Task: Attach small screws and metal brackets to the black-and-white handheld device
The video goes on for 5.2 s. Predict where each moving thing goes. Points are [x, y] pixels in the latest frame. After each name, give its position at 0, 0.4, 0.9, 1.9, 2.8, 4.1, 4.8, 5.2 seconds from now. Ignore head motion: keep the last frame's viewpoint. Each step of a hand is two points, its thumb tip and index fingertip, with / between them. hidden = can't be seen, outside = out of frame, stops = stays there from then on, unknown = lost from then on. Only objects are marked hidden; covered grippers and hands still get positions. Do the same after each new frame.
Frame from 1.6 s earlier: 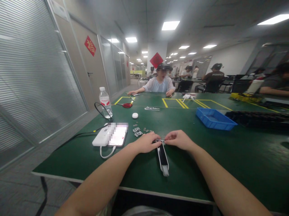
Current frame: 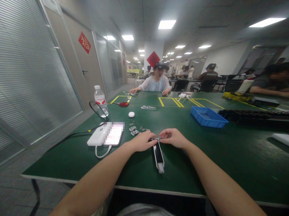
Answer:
left hand: [158, 141]/[158, 139] [158, 141]/[158, 139] [158, 141]/[158, 140] [158, 141]/[158, 138] [141, 132]/[144, 130] [148, 135]/[150, 134] [147, 132]/[148, 135] [148, 137]/[148, 139]

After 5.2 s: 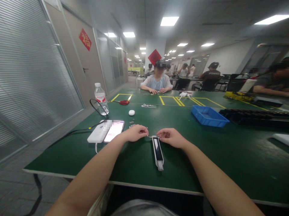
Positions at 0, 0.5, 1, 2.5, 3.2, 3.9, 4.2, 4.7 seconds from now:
left hand: [148, 135]/[148, 137] [149, 136]/[149, 137] [148, 137]/[150, 137] [152, 140]/[152, 137] [152, 140]/[153, 137] [148, 144]/[152, 129] [141, 136]/[148, 124] [144, 134]/[150, 126]
right hand: [158, 140]/[157, 136] [159, 139]/[157, 136] [158, 140]/[156, 137] [159, 140]/[157, 137] [158, 140]/[157, 136] [162, 142]/[156, 136] [165, 141]/[157, 135] [164, 140]/[157, 135]

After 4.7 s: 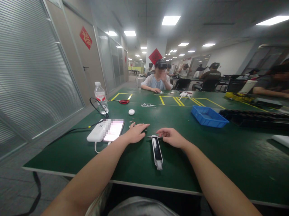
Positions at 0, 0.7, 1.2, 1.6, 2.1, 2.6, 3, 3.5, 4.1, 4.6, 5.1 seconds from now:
small metal nut: [146, 131] [147, 132] [148, 130] [158, 129] [159, 129] [160, 129] [161, 134] [162, 136] stops
left hand: [144, 133]/[150, 125] [147, 134]/[150, 132] [146, 132]/[151, 130] [153, 133]/[160, 130] [155, 134]/[162, 129] [154, 136]/[160, 129] [148, 135]/[149, 134] [149, 137]/[149, 138] stops
right hand: [164, 140]/[156, 134] [162, 139]/[156, 135] [162, 139]/[156, 134] [159, 130]/[159, 130] [159, 131]/[159, 131] [160, 131]/[160, 132] [161, 135]/[162, 137] [162, 137]/[163, 139] [161, 137]/[162, 139] stops

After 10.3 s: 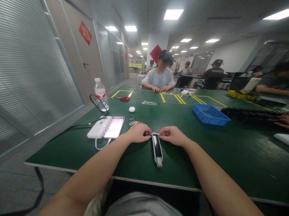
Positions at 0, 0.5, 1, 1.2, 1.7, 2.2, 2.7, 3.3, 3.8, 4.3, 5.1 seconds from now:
small metal nut: hidden hidden [146, 128] [146, 128] [146, 128] [146, 129] [148, 132] [148, 134] [149, 134] stops
left hand: [151, 137]/[150, 136] [146, 128]/[145, 123] [143, 128]/[147, 120] [143, 129]/[147, 119] [143, 129]/[150, 122] [144, 129]/[149, 123] [148, 133]/[151, 128] [147, 136]/[151, 130] [150, 137]/[151, 131] [150, 137]/[150, 132] [151, 137]/[154, 132]

